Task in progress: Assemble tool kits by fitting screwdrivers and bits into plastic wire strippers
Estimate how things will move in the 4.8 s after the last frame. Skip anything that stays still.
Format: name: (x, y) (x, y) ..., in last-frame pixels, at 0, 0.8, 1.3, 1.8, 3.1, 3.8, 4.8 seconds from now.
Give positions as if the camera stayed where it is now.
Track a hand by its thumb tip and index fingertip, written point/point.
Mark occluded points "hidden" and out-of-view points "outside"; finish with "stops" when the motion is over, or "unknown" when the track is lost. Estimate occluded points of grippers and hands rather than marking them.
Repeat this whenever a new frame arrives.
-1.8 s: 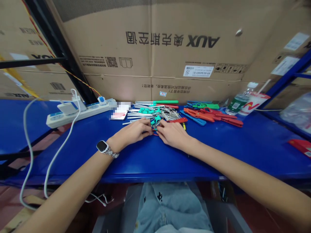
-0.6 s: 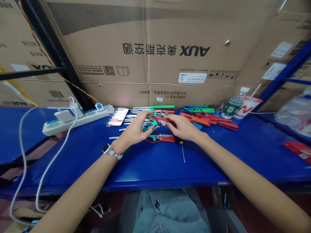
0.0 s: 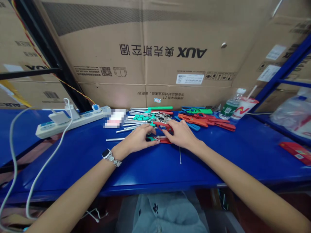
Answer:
black and yellow screwdriver: (180, 150) (180, 150) (180, 150) (180, 150) (180, 150) (180, 150) (189, 148)
left hand: (159, 142)/(155, 136) (157, 142)/(155, 137) (160, 139)/(156, 137) (157, 143)/(157, 138) (158, 142)/(158, 138) (160, 141)/(159, 135) (159, 142)/(161, 140)
right hand: (164, 130)/(167, 131) (161, 140)/(162, 138) (161, 137)/(162, 137) (162, 138)/(162, 138) (164, 139)/(159, 139) (169, 131)/(161, 127) (165, 129)/(157, 121)

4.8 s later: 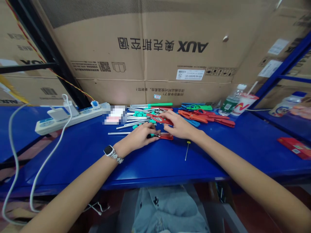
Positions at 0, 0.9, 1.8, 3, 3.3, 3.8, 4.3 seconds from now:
red plastic handle shell (base half): (162, 137) (161, 135) (161, 135) (162, 135) (159, 135) (155, 134) (153, 135)
red plastic handle shell (cover half): (163, 120) (159, 127) (161, 131) (165, 120) (160, 128) (156, 131) (154, 133)
silver metal shaft: (119, 133) (122, 130) (123, 129) (122, 130) (128, 130) (136, 131) (135, 132)
black and yellow screwdriver: (189, 143) (198, 145) stops
left hand: (159, 138)/(160, 136) (158, 137)/(157, 132) (158, 137)/(159, 132) (158, 139)/(160, 125) (149, 136)/(148, 120) (146, 141)/(146, 130) (133, 134)/(137, 132)
right hand: (165, 125)/(157, 118) (162, 132)/(160, 130) (164, 135)/(166, 135) (164, 127)/(166, 121) (162, 131)/(162, 127) (154, 137)/(153, 130) (153, 138)/(152, 132)

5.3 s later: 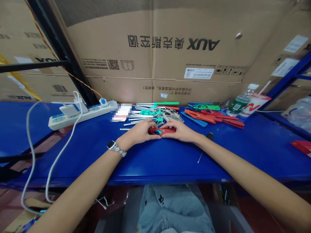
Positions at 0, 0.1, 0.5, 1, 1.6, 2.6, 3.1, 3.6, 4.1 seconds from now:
red plastic handle shell (base half): (162, 133) (163, 133) (164, 133) (165, 133) (166, 133) (167, 123) (161, 128) (127, 135) hidden
red plastic handle shell (cover half): (162, 131) (163, 131) (164, 131) (166, 131) (166, 132) (167, 121) (162, 128) (127, 135) hidden
silver metal shaft: (127, 129) (128, 130) (129, 130) (129, 132) (130, 131) (142, 102) (148, 88) (162, 99) (157, 108)
left hand: (161, 138)/(157, 132) (162, 138)/(157, 133) (162, 138)/(159, 132) (164, 136)/(162, 132) (164, 137)/(162, 130) (165, 106)/(167, 118) (162, 97)/(158, 107) (156, 114)/(149, 120) (147, 119)/(144, 123)
right hand: (162, 137)/(159, 130) (163, 136)/(159, 129) (164, 135)/(162, 131) (165, 136)/(162, 130) (170, 128)/(171, 131) (171, 115)/(169, 127) (165, 122)/(163, 130) (165, 120)/(165, 122) (153, 123)/(154, 122)

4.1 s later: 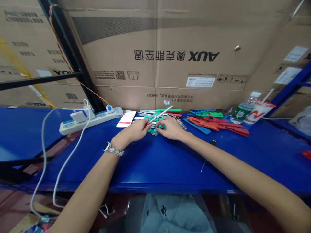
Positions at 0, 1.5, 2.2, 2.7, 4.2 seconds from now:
silver metal shaft: (160, 115) (178, 118) (172, 119) (173, 122) (182, 120)
teal plastic collar: hidden (169, 126) (186, 114) (185, 115) (164, 128)
left hand: (151, 125)/(147, 129) (163, 129)/(161, 131) (159, 128)/(157, 131) (161, 130)/(158, 133) (161, 133)/(164, 124)
right hand: (157, 130)/(157, 128) (168, 118)/(169, 123) (186, 111)/(183, 111) (185, 111)/(189, 115) (162, 124)/(172, 132)

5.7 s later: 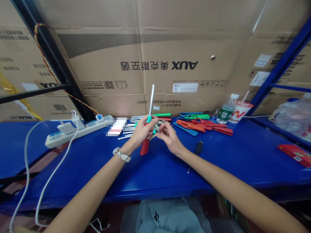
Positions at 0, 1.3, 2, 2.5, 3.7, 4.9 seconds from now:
red plastic handle shell (base half): (145, 144) (160, 135) (159, 113) stops
red plastic handle shell (cover half): (145, 144) (160, 133) (159, 112) stops
silver metal shaft: (152, 100) (140, 110) (143, 115) (140, 115) stops
orange plastic handle shell: hidden hidden hidden hidden (182, 123) (155, 146)
orange plastic handle shell: hidden hidden hidden hidden (181, 122) (155, 137)
left hand: (161, 119)/(159, 121) (153, 111)/(156, 123) (150, 116)/(150, 115) (152, 115)/(155, 114) (176, 124)/(177, 125) (148, 134)/(149, 137)
right hand: (154, 132)/(161, 130) (157, 130)/(157, 133) (162, 114)/(160, 112) (172, 115)/(169, 114) (182, 129)/(180, 126) (159, 135)/(157, 137)

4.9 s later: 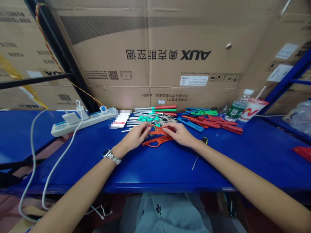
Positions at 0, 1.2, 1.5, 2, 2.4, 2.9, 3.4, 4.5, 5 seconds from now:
orange plastic handle shell: (158, 140) (169, 143) stops
metal shaft with teal fitting and wire: hidden hidden hidden (146, 113) (152, 110) (152, 117) (154, 122) (149, 125) (149, 125)
left hand: (151, 127)/(152, 131) (159, 137)/(155, 133) (145, 121)/(146, 123) (143, 116)/(147, 116) (150, 110)/(151, 111) (156, 117)/(156, 115) (157, 121)/(155, 121) (149, 124)/(148, 127) (149, 125)/(148, 127)
right hand: (163, 129)/(160, 131) (175, 145)/(172, 140) (170, 139)/(170, 136) (162, 116)/(162, 117) (162, 114)/(161, 115) (160, 116)/(157, 117) (160, 127)/(157, 121) (163, 126)/(163, 130) (163, 124)/(164, 129)

